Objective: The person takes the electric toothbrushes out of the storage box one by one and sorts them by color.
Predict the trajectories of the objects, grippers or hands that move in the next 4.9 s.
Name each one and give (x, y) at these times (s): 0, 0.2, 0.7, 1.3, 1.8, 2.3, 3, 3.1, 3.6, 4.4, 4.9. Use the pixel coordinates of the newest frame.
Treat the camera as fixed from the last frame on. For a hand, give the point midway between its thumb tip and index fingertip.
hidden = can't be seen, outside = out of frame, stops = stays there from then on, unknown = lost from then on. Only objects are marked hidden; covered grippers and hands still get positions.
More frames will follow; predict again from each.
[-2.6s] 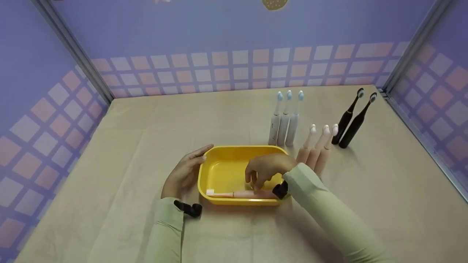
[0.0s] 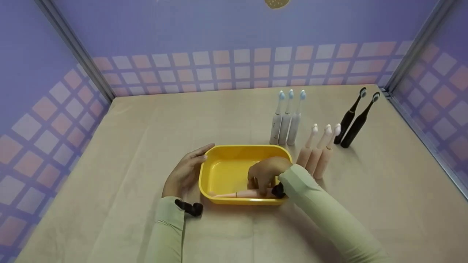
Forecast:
pink electric toothbrush: (247, 194) (247, 194) (247, 193) (247, 193) (248, 188) (247, 180) (248, 171) (249, 169) (255, 164) (276, 162) (294, 160)
right hand: (256, 192) (257, 192) (255, 191) (256, 191) (257, 186) (255, 181) (254, 173) (255, 171) (261, 168) (279, 164) (293, 164)

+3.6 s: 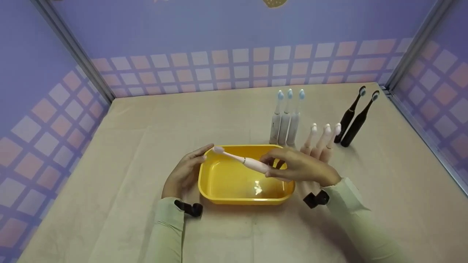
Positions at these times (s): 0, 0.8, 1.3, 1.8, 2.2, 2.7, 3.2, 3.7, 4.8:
pink electric toothbrush: (254, 164) (275, 162) (293, 160) (309, 161) (326, 160) (340, 158) (346, 155) (342, 155) (341, 153)
right hand: (260, 168) (278, 164) (292, 164) (306, 165) (322, 165) (336, 161) (340, 158) (336, 158) (331, 152)

